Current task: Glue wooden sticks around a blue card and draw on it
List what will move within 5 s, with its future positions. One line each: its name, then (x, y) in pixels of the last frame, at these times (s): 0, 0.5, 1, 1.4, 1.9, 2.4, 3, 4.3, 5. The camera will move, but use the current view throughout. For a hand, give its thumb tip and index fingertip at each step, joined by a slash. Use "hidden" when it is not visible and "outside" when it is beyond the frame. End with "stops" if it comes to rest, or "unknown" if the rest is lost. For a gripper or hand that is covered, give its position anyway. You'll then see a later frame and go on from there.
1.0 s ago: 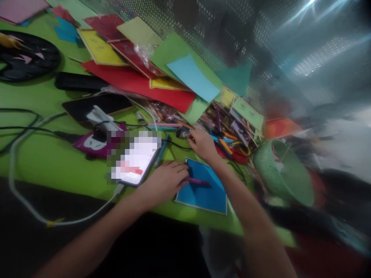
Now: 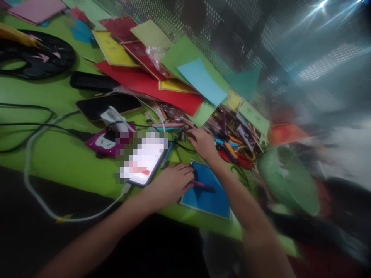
right hand: (190, 137)/(186, 135) (194, 136)/(192, 136) (198, 138)/(196, 138) (200, 138)/(197, 138) (260, 230)/(259, 233) (248, 188)/(242, 186) (232, 170)/(230, 171) (238, 177)/(236, 177) (236, 175)/(232, 174)

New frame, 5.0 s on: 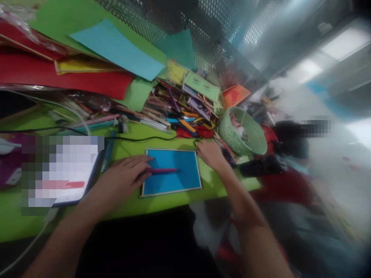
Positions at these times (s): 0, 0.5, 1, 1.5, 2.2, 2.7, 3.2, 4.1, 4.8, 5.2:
left hand: (150, 172)/(149, 172) (150, 173)/(150, 172) (150, 174)/(151, 172) (151, 173)/(151, 172) (150, 172)/(151, 172) (150, 173)/(152, 171) (150, 173)/(152, 172) (150, 173)/(154, 171) (150, 173)/(153, 173) (152, 169)/(157, 161)
right hand: (199, 148)/(197, 149) (205, 152)/(204, 152) (199, 147)/(197, 148) (231, 187)/(229, 186) (185, 142)/(182, 142) (189, 141)/(187, 141) (187, 139)/(185, 140) (183, 130)/(182, 132) (190, 136)/(189, 137) (205, 162)/(203, 163)

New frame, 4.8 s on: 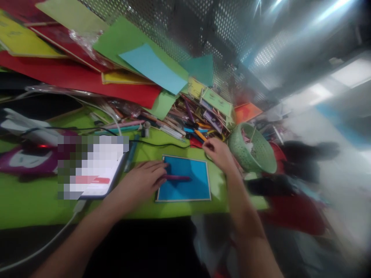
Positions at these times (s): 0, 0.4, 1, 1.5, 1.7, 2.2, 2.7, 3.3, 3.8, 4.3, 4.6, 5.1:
blue card with wooden stick border: (184, 178) (184, 178) (184, 178) (184, 178) (182, 180) (184, 181) (176, 151) (174, 141) (182, 186) (187, 183) stops
pink-purple pen: (175, 178) (176, 172) (199, 164) (211, 163) (228, 157) (235, 158) (237, 157) (239, 157) (238, 157) (240, 157) (241, 157) (244, 158)
left hand: (165, 178)/(166, 178) (168, 174)/(171, 167) (189, 166)/(184, 168) (192, 168)/(192, 163) (180, 157)/(182, 151) (178, 158)/(176, 159) (169, 129)/(164, 126) (158, 124)/(152, 119) (177, 161)/(174, 161) (204, 164)/(205, 161) (204, 164)/(204, 168) (205, 162)/(205, 165)
right hand: (204, 147)/(203, 148) (219, 174)/(216, 174) (206, 166)/(204, 153) (214, 163)/(209, 164) (238, 155)/(231, 157) (245, 156)/(237, 159) (247, 155)/(240, 157) (247, 156)/(239, 158) (247, 156)/(241, 157) (250, 155)/(243, 157) (251, 155)/(243, 157) (253, 156)/(246, 159)

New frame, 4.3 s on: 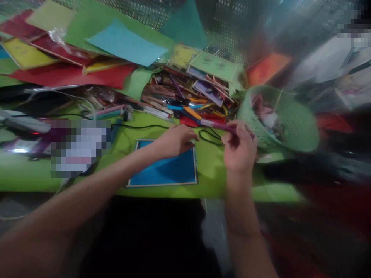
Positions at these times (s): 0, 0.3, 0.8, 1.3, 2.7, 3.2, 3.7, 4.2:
left hand: (193, 144)/(196, 141) (196, 145)/(197, 150) (199, 143)/(200, 146) (204, 144)/(203, 150) (205, 145)/(204, 148) (210, 145)/(211, 150) (207, 146)/(205, 150) (206, 145)/(208, 146)

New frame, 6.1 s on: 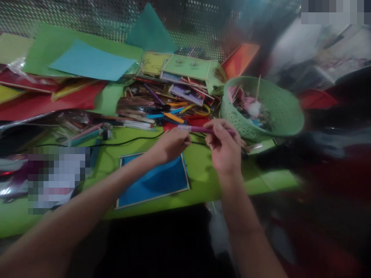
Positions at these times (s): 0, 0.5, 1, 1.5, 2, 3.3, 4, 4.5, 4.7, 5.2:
pink-purple pen: (205, 130) (206, 131) (204, 130) (205, 130) (205, 130) (171, 160) (178, 138) (181, 126) (183, 132) (163, 147)
left hand: (185, 141)/(187, 144) (185, 147)/(184, 151) (189, 149)/(190, 152) (194, 150)/(194, 152) (198, 149)/(200, 153) outside (129, 194)/(134, 173) (140, 181)/(147, 164) (140, 180)/(147, 164) (148, 161)/(150, 144)
right hand: (216, 122)/(208, 130) (216, 122)/(208, 129) (215, 123)/(206, 129) (214, 122)/(206, 130) (213, 122)/(206, 130) (164, 163)/(164, 160) (174, 142)/(171, 134) (190, 129)/(185, 126) (189, 129)/(184, 128) (166, 139)/(167, 145)

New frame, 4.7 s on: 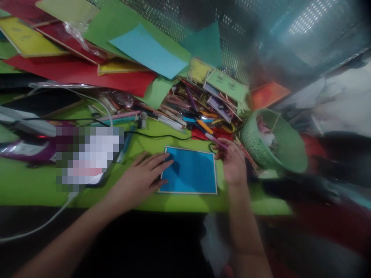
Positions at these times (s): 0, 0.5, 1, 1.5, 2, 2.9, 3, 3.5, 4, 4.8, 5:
pink-purple pen: (220, 144) (206, 154) (200, 171) (235, 163) (203, 160) (194, 161) stops
left hand: (167, 177)/(174, 162) (184, 161)/(188, 146) (187, 176)/(178, 179) (161, 184)/(160, 188) (170, 192)/(172, 191) (169, 191)/(172, 189) (169, 191)/(170, 191) stops
right hand: (230, 145)/(220, 141) (217, 150)/(207, 153) (203, 161)/(198, 169) (254, 158)/(244, 165) (201, 154)/(202, 158) (187, 157)/(192, 160) (187, 157)/(192, 160) stops

